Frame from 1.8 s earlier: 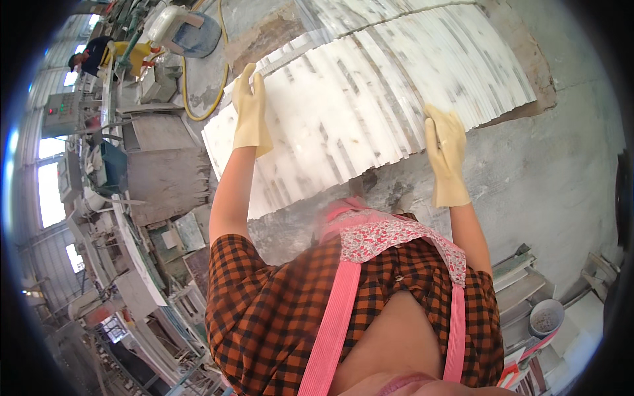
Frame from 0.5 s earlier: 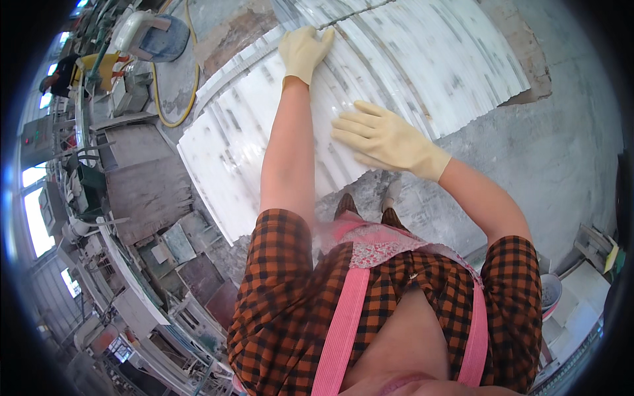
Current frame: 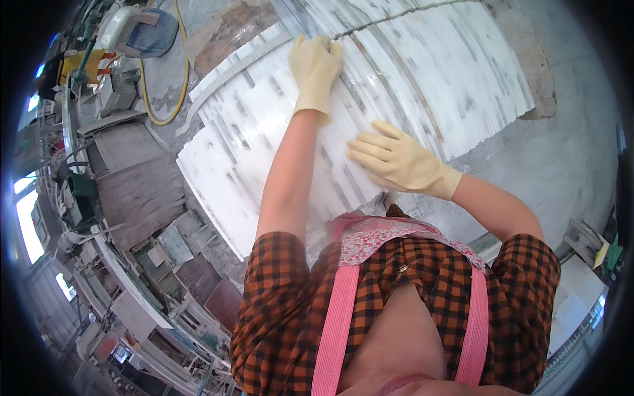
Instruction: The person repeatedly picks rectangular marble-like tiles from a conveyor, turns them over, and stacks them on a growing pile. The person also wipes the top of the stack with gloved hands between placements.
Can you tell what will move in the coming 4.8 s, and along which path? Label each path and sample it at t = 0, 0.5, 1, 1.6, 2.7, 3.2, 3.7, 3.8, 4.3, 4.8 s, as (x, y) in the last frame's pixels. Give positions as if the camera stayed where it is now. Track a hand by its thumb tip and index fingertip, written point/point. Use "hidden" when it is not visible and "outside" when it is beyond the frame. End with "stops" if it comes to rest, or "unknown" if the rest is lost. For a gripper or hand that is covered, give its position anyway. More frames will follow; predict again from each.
left hand: (338, 44)/(327, 49) (334, 35)/(328, 35) (333, 32)/(322, 33) (323, 41)/(327, 38) (291, 9)/outside (337, 17)/(327, 3) (255, 305)/(255, 298) (288, 315)/(290, 306) (258, 307)/(263, 301) (205, 284)/(210, 280)
right hand: (375, 171)/(356, 152) (387, 153)/(371, 134) (426, 142)/(427, 122) (368, 178)/(349, 163) (367, 172)/(349, 159) (368, 172)/(354, 163) (366, 171)/(350, 158) (367, 171)/(350, 157) (237, 227)/(222, 213) (240, 205)/(234, 186)

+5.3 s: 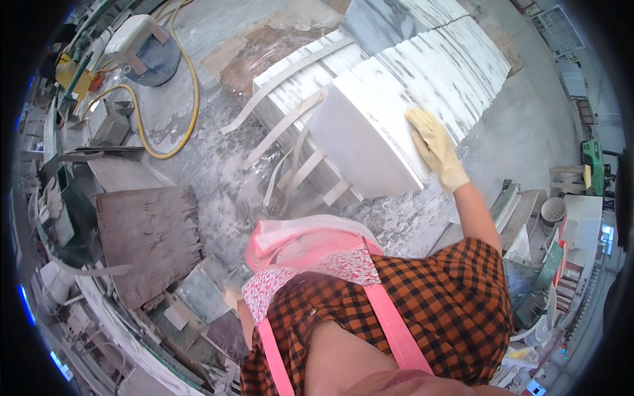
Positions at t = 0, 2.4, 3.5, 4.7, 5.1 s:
white marble tile with grey veins: hidden hidden (227, 392) outside (145, 328)
left hand: (221, 283)/(225, 279) (218, 366)/(218, 359) outside outside (137, 343)/(131, 335)
right hand: (415, 131)/(411, 115) (283, 179)/(277, 161) (272, 254)/(270, 242) (234, 273)/(244, 272) (223, 232)/(223, 238)

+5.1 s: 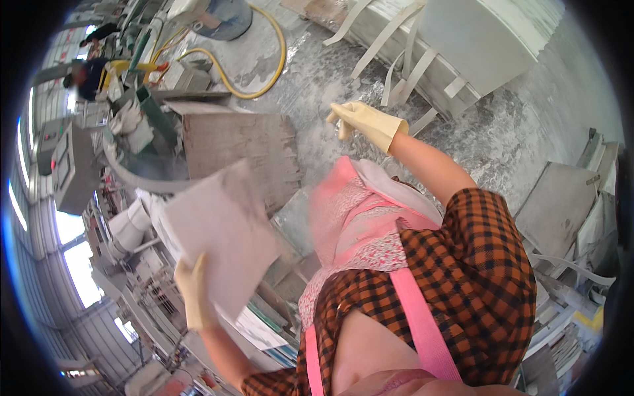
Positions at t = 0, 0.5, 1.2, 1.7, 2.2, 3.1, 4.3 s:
white marble tile with grey veins: (220, 236) (294, 25) outside outside outside outside outside
left hand: (204, 254)/(198, 246) (262, 33)/(283, 19) (227, 67)/(229, 73) (230, 57)/(230, 62) (239, 45)/(238, 48) outside (274, 52)/(271, 55)
right hand: (334, 108)/(332, 122) (344, 26)/(328, 22) outside outside outside outside outside

